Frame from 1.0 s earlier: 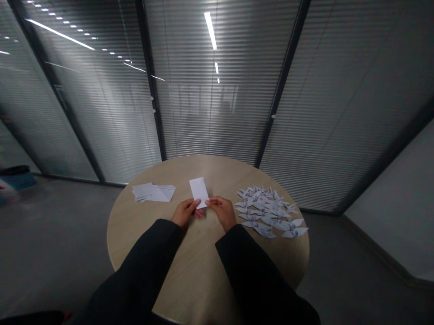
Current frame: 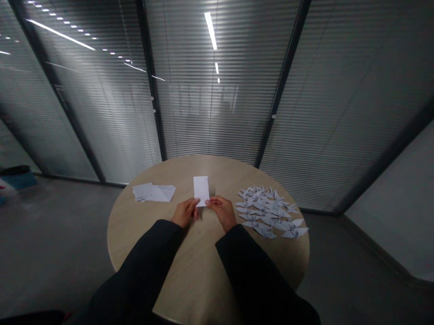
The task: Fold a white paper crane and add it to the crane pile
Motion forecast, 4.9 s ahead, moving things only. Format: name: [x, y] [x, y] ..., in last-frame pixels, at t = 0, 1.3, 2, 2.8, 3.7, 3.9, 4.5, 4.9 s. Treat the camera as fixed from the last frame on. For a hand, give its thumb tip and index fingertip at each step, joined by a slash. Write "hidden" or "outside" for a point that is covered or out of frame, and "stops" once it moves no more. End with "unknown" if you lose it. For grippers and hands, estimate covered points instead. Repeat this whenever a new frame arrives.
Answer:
white paper sheet: [201, 190] [197, 198] [194, 197] [205, 202] [204, 208] stops
left hand: [199, 200]/[197, 210] [193, 196]/[191, 205] [193, 195]/[192, 203] [202, 201]/[205, 204] [206, 208]/[205, 209] [206, 208]/[205, 209] [204, 205]/[200, 205] [200, 200]/[198, 201]
right hand: [205, 201]/[206, 201] [198, 210]/[202, 211] [199, 214]/[196, 202] [206, 201]/[205, 201] [206, 202]/[204, 202] [206, 202]/[205, 202] [207, 200]/[207, 200] [208, 200]/[207, 200]

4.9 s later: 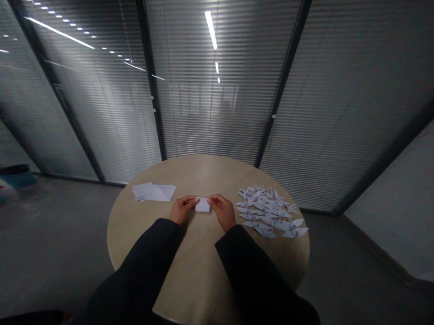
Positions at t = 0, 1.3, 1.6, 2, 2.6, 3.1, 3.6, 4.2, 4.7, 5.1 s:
white paper sheet: [202, 205] [199, 206] [198, 206] [202, 201] [202, 204] [204, 203] [207, 211] [205, 216] [201, 204] [202, 210]
left hand: [201, 200]/[199, 201] [196, 197]/[196, 202] [197, 196]/[196, 200] [195, 194]/[199, 199] [200, 199]/[202, 196] [200, 200]/[204, 197] [206, 212]/[207, 202] [208, 215]/[208, 207] [201, 202]/[201, 196] [203, 203]/[205, 200]

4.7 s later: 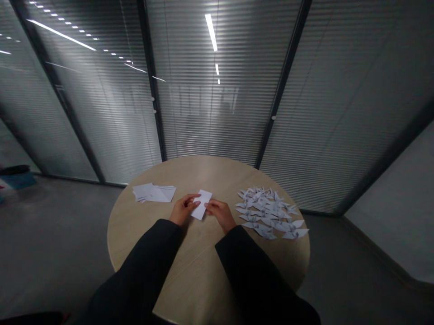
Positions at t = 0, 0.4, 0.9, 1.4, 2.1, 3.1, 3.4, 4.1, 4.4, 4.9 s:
left hand: [201, 203]/[201, 197] [203, 204]/[205, 201] [207, 212]/[209, 197] [204, 208]/[208, 198] [202, 204]/[201, 191] [198, 201]/[199, 200] [198, 201]/[198, 198] [195, 201]/[197, 199] [191, 192]/[197, 201] [203, 205]/[200, 201]
right hand: [205, 205]/[203, 206] [204, 204]/[205, 206] [203, 205]/[204, 204] [204, 205]/[205, 205] [205, 200]/[205, 203] [211, 201]/[213, 198] [212, 201]/[213, 197] [216, 201]/[212, 200] [216, 199]/[210, 200] [205, 205]/[205, 204]

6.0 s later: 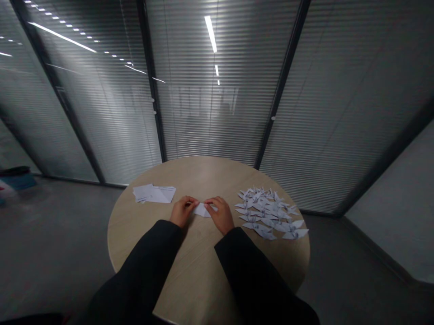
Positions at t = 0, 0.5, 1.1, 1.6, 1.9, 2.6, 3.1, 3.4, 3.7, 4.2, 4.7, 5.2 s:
white paper sheet: [201, 209] [200, 210] [189, 197] [199, 196] [204, 196] [200, 203] [201, 207] [202, 210] [199, 209] [195, 210] [193, 212] [194, 214]
left hand: [198, 202]/[197, 204] [193, 198]/[193, 203] [175, 191]/[176, 197] [189, 194]/[186, 201] [198, 202]/[195, 205] [200, 201]/[199, 199] [201, 204]/[200, 205] [199, 199]/[200, 203] [197, 198]/[197, 202] [192, 194]/[191, 205] [194, 196]/[193, 201] [198, 201]/[194, 203]
right hand: [206, 204]/[204, 205] [207, 204]/[205, 206] [216, 201]/[214, 201] [205, 206]/[201, 201] [203, 206]/[200, 197] [201, 211]/[197, 204] [211, 199]/[213, 191] [211, 200]/[211, 193] [210, 201]/[207, 198] [207, 205]/[200, 204] [203, 212]/[195, 213] [199, 209]/[199, 206]

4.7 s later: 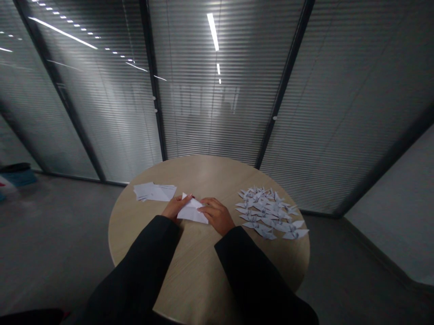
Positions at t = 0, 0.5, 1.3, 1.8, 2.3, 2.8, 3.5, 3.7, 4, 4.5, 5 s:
white paper sheet: [193, 210] [194, 212] [198, 216] [198, 217] [197, 216] [197, 219] [198, 220] [197, 219] stops
left hand: [195, 195]/[194, 200] [198, 200]/[195, 202] [200, 198]/[196, 204] [199, 197]/[198, 201] [198, 196]/[198, 200] [196, 195]/[197, 201] [201, 203]/[197, 208] stops
right hand: [203, 211]/[196, 212] [200, 207]/[200, 205] [199, 210]/[203, 216] [200, 211]/[204, 217] stops

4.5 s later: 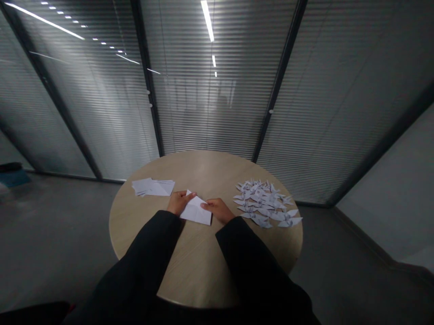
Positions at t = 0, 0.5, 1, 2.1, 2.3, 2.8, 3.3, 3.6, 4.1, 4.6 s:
left hand: [199, 193]/[194, 200] [199, 195]/[195, 198] [198, 193]/[194, 198] [199, 194]/[196, 198] [200, 198]/[195, 194] [201, 201]/[195, 192] [197, 195]/[188, 187] [192, 192]/[183, 187] [195, 192]/[191, 189] [191, 190]/[193, 183]
right hand: [199, 205]/[202, 211] [200, 205]/[204, 211] [199, 205]/[203, 211] [200, 205]/[204, 211] [199, 205]/[205, 212] [199, 205]/[200, 210] [202, 202]/[202, 207] [214, 191]/[211, 196] [209, 196]/[207, 198] [213, 193]/[211, 197]

